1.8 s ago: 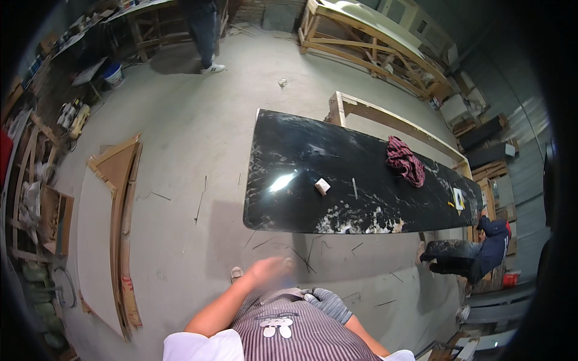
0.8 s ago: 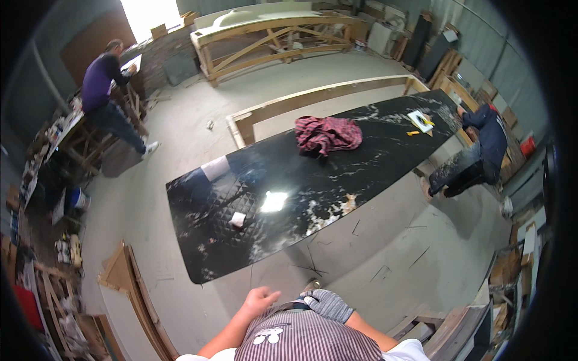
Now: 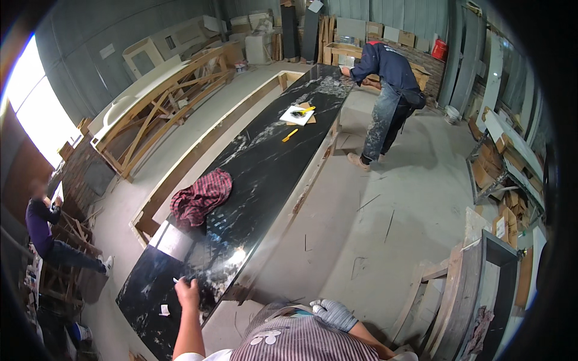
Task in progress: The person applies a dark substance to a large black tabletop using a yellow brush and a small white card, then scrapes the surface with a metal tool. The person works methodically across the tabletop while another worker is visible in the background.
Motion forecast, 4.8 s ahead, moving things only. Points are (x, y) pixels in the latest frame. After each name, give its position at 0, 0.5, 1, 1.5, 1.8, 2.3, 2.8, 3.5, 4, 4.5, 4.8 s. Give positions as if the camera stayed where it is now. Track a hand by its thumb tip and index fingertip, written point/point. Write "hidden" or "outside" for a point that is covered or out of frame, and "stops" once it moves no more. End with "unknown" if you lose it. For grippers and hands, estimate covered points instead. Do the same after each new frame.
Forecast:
thin metal scraper blade: (176, 281) (176, 281) (176, 281) (176, 281) (202, 270) (226, 252) (263, 223) (226, 320) (201, 351) outside outside
left hand: (193, 282)/(184, 279) (184, 279)/(173, 274) (189, 278)/(172, 279) (201, 278)/(187, 277) (204, 278)/(203, 278) (239, 230)/(238, 233) (271, 230)/(271, 232) (239, 308)/(240, 308) (223, 347)/(226, 348) outside outside
right hand: (312, 307)/(310, 305) (331, 276)/(330, 277) (343, 237)/(342, 240) (330, 212)/(329, 215) (322, 205)/(320, 208) (313, 187)/(309, 190) (277, 229)/(274, 230) (247, 303)/(244, 302) (230, 339)/(228, 334) (194, 338)/(187, 341) (171, 347)/(168, 348)

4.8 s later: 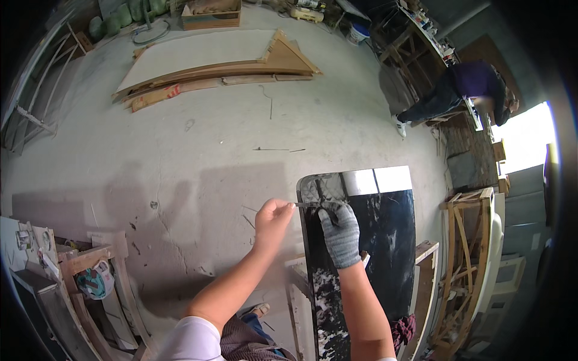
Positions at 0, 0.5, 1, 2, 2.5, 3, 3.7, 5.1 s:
thin metal scraper blade: (306, 205) (304, 197) (303, 196) (301, 198) (301, 203) (301, 209) (303, 217) (306, 239)
left hand: (293, 205)/(291, 209) (295, 197)/(294, 201) (294, 197)/(291, 202) (293, 200)/(290, 203) (293, 204)/(291, 208) (293, 211)/(290, 214) (294, 219)/(291, 222) (297, 240)/(294, 244)
right hand: (324, 214)/(327, 207) (315, 196)/(319, 194) (314, 196)/(315, 188) (311, 194)/(315, 192) (312, 198)/(316, 196) (312, 207)/(314, 194) (314, 216)/(316, 205) (316, 237)/(317, 232)

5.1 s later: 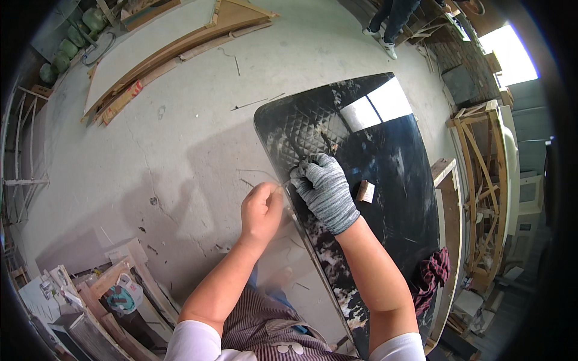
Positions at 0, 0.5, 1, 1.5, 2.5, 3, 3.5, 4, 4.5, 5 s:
thin metal scraper blade: (287, 184) (291, 195) (297, 208) (302, 220) (314, 246) (319, 257) (323, 269) (328, 281) (331, 291) (335, 298)
right hand: (300, 178)/(300, 173) (304, 190)/(304, 185) (309, 203)/(311, 199) (314, 215)/(318, 211) (325, 245)/(329, 241) (329, 258)/(332, 249) (332, 268)/(334, 259) (337, 276)/(341, 273) (342, 285)/(346, 285) (342, 299)/(346, 290)

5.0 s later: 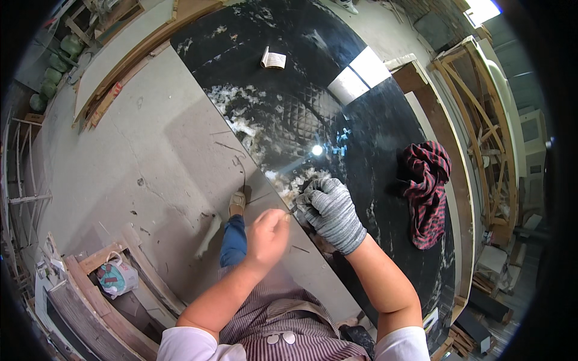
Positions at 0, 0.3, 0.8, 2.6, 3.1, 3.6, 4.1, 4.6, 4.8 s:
thin metal scraper blade: (294, 212) (298, 220) (307, 231) hidden (306, 254) (295, 204) (277, 176) (280, 181) (282, 186)
left hand: (286, 218)/(285, 217) (292, 226)/(290, 224) (300, 236)/(299, 239) (253, 264)/(256, 269) (287, 259)/(287, 261) (286, 211)/(284, 213) (268, 182)/(267, 187) (272, 187)/(270, 192) (275, 192)/(273, 197)
right hand: (302, 211)/(304, 196) (308, 212)/(312, 207) (317, 228)/(319, 217) (285, 302)/(281, 282) (323, 251)/(323, 241) (307, 200)/(307, 191) (290, 174)/(290, 166) (293, 180)/(293, 169) (295, 183)/(296, 175)

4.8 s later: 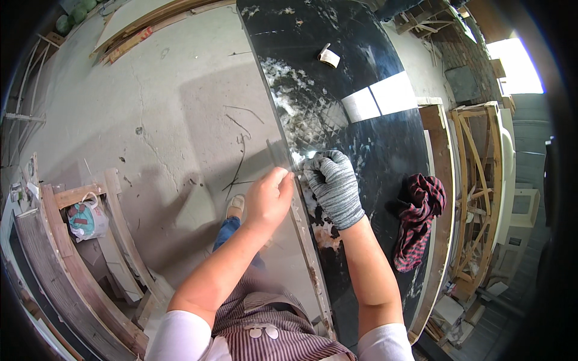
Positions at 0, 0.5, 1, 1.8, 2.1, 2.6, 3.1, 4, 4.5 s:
thin metal scraper blade: (297, 171) (302, 185) (306, 198) (312, 218) (315, 226) (317, 241) (319, 252) (324, 273) (327, 286)
left hand: (288, 175)/(285, 179) (294, 188)/(289, 193) (299, 200)/(294, 204) (305, 222)/(302, 225) (306, 229)/(303, 233) (311, 244)/(307, 246) (311, 253)/(309, 256) (318, 276)/(314, 277) (318, 287)/(316, 289)
right hand: (309, 173)/(313, 165) (314, 185)/(319, 181) (318, 194)/(319, 194) (320, 219)/(322, 211) (326, 223)/(329, 223) (327, 238)/(332, 238) (329, 251)/(330, 247) (332, 273)/(334, 270) (335, 287)/(338, 284)

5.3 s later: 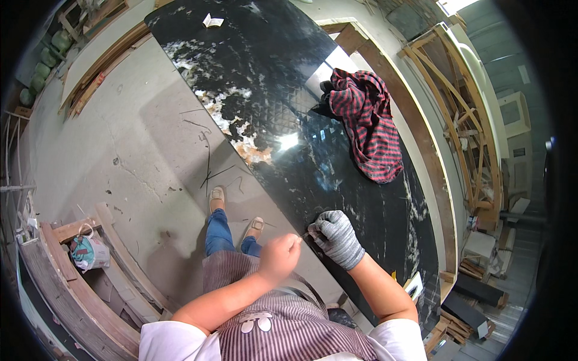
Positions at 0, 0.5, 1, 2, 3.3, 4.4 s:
thin metal scraper blade: (304, 236) (310, 243) (316, 249) hidden (157, 98) (169, 28)
left hand: (299, 241)/(296, 242) (305, 247)/(303, 247) (310, 256)/(307, 256) (267, 254)/(263, 259) (149, 118)/(154, 121) (165, 33)/(165, 34)
right hand: (313, 234)/(314, 228) (318, 239)/(320, 235) (324, 247)/(328, 245) (270, 255)/(269, 239) (148, 66)/(160, 64) (170, 20)/(170, 20)

